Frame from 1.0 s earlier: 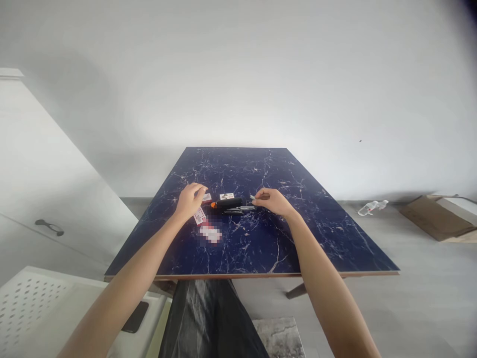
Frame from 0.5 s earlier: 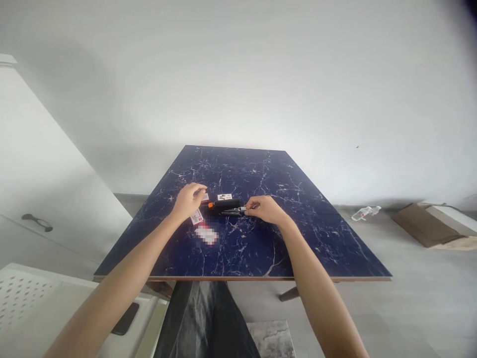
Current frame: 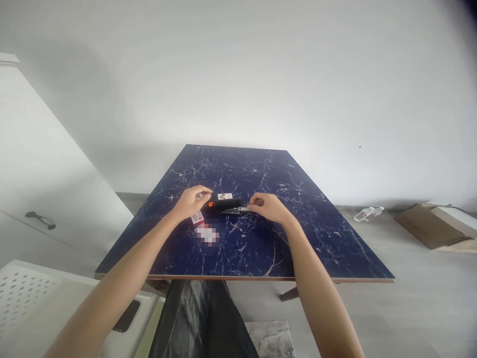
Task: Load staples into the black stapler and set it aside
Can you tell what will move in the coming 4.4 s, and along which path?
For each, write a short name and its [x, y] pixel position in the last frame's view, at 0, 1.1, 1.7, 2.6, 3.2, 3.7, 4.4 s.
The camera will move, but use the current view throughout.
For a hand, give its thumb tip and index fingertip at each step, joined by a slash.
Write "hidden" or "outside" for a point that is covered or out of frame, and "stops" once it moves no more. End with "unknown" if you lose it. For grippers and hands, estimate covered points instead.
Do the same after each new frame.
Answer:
black stapler with orange tip: [227, 206] [225, 205] [235, 211] stops
red and white staple box: hidden hidden [203, 196] [221, 216] [225, 224] stops
red and white staple box: [198, 217] [198, 217] [198, 217] [197, 221] [197, 223] [213, 215] [214, 218]
left hand: [210, 196]/[213, 194] [215, 213]/[218, 201] [205, 198]/[207, 190] [222, 227]/[228, 206] [200, 232]/[213, 212] [218, 225]/[225, 210] [210, 228]/[222, 206]
right hand: [250, 207]/[252, 207] [245, 216]/[244, 207] [251, 204]/[249, 200] [244, 209]/[242, 206] stops

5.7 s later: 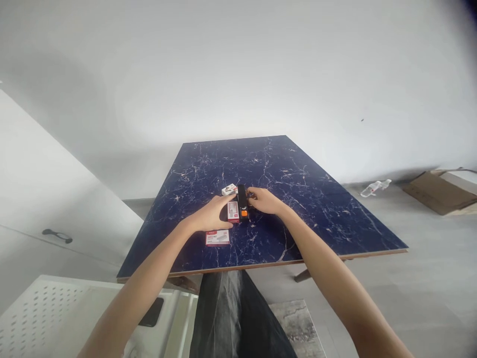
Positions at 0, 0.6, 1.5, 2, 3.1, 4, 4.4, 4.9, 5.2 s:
black stapler with orange tip: [243, 202] [246, 202] [245, 201] [244, 202] [246, 200] [319, 172] [328, 177] stops
small white printed box: [230, 190] [230, 190] [230, 190] [229, 190] [233, 194] [301, 172] stops
red and white staple box: [233, 220] [233, 220] [233, 220] [233, 220] [236, 218] [315, 188] [311, 192] stops
red and white staple box: [233, 210] [236, 215] [236, 215] [236, 215] [237, 214] [315, 185] [311, 188] stops
red and white staple box: [218, 237] [242, 255] [234, 208] [234, 208] [235, 206] [309, 180] stops
left hand: [232, 223]/[235, 192] [236, 272]/[243, 237] [237, 223]/[238, 193] [231, 202]/[231, 185] [238, 225]/[233, 186] [298, 191]/[291, 170] [241, 186]/[231, 177] stops
right hand: [251, 200]/[245, 199] [251, 200]/[245, 199] [251, 199]/[245, 198] [251, 200]/[245, 199] [246, 196]/[248, 202] [326, 173]/[330, 168] [265, 188]/[275, 165] [257, 186]/[264, 165] [316, 170]/[336, 160]

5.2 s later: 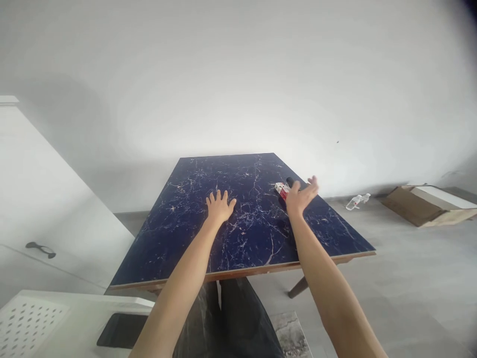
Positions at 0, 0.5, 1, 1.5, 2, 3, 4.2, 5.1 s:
black stapler with orange tip: [291, 183] [292, 186] [259, 190] [210, 194] [196, 200] [197, 200] [197, 202] [201, 204]
small white printed box: [280, 187] [277, 187] [249, 188] [205, 193] [194, 194] [199, 191] stops
red and white staple box: [284, 199] [283, 200] [254, 203] hidden hidden hidden hidden hidden
red and white staple box: [284, 196] [282, 196] [253, 200] hidden hidden hidden hidden hidden
red and white staple box: [284, 192] [281, 192] [253, 195] [204, 198] [189, 200] [186, 197] [187, 197] [200, 194]
left hand: [235, 199]/[225, 192] [229, 198]/[223, 191] [238, 199]/[236, 194] [199, 190]/[202, 186] [195, 209]/[195, 198] [185, 206]/[187, 203] [180, 204]/[183, 197] [195, 197]/[193, 189]
right hand: [296, 183]/[310, 175] [293, 189]/[295, 186] [262, 193]/[264, 187] [206, 201]/[215, 192] [210, 204]/[207, 188] [211, 204]/[208, 199] [221, 203]/[212, 199] [209, 192]/[209, 192]

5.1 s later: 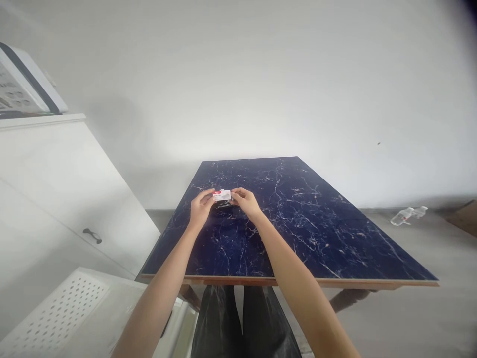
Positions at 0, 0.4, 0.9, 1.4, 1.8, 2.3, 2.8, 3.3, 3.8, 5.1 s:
red and white staple box: [221, 195] [223, 196] [220, 199] [221, 199] [218, 198] [218, 198] [217, 196] [218, 196] [217, 196] [209, 197]
left hand: [216, 198]/[215, 190] [215, 198]/[215, 191] [213, 201]/[214, 194] [213, 201]/[213, 195] [213, 199]/[212, 196] [213, 199]/[212, 196] [212, 198]/[210, 194] [211, 197]/[211, 193] [211, 197]/[211, 193] [214, 209]/[215, 199]
right hand: [231, 193]/[230, 194] [231, 194]/[232, 195] [228, 198]/[229, 198] [234, 194]/[235, 191] [232, 192]/[233, 191] [229, 193]/[230, 195] [229, 194]/[226, 193] [230, 194]/[228, 192] [227, 196]/[225, 196] [232, 207]/[231, 194]

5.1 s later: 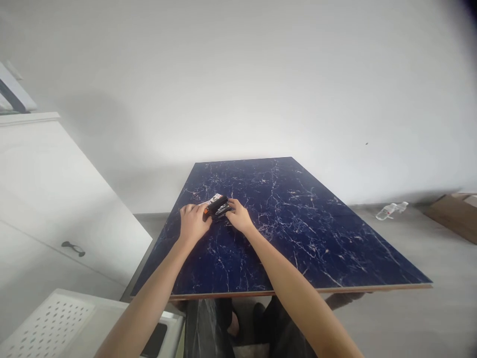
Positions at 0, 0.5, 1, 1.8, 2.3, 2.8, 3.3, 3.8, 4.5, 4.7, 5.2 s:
black stapler with orange tip: [218, 208] [221, 207] [221, 206] [221, 209] [225, 209] [247, 213] [254, 213] stops
small white printed box: [216, 198] [216, 198] [216, 198] [216, 198] [216, 198] [216, 198] [216, 198] [221, 199] [236, 210] stops
red and white staple box: hidden hidden [209, 229] [209, 229] [209, 229] [209, 229] [232, 239] [237, 244] stops
red and white staple box: [204, 205] [205, 207] [198, 202] [208, 207] [204, 200] [204, 200] [204, 200] [204, 201] [205, 201] [205, 201] [226, 213]
left hand: [211, 218]/[211, 207] [204, 210]/[202, 201] [194, 204]/[195, 202] [206, 210]/[212, 200] [222, 222]/[222, 212] [212, 208]/[211, 202] [228, 245]/[232, 232] [220, 206]/[216, 198] [220, 207]/[219, 198] [208, 206]/[207, 201] [232, 212]/[231, 208]
right hand: [229, 215]/[228, 200] [220, 213]/[228, 196] [225, 211]/[229, 198] [231, 216]/[226, 200] [238, 212]/[233, 196] [258, 217]/[258, 215] [266, 218]/[268, 217] stops

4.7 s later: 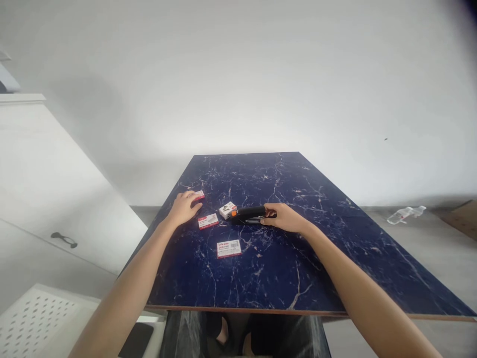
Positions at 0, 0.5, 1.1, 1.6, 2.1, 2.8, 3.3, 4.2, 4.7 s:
red and white staple box: [229, 248] [229, 248] [229, 248] [229, 248] [229, 248] [232, 227] [240, 212] [239, 215] [232, 211]
red and white staple box: [198, 197] [218, 211] [220, 212] [215, 212] hidden hidden hidden hidden hidden
left hand: [201, 203]/[201, 196] [225, 211]/[225, 205] [227, 214]/[232, 212] [217, 214]/[221, 203] [225, 217]/[228, 208] [222, 216]/[233, 215] [231, 211]/[236, 206] [231, 217]/[232, 210] [226, 211]/[225, 207]
right hand: [263, 221]/[263, 218] [262, 220]/[264, 218] [277, 219]/[273, 214] [279, 220]/[276, 215] [273, 199]/[289, 210] [238, 234]/[234, 227] [247, 214]/[247, 211] [251, 210]/[249, 205] [258, 210]/[251, 211]

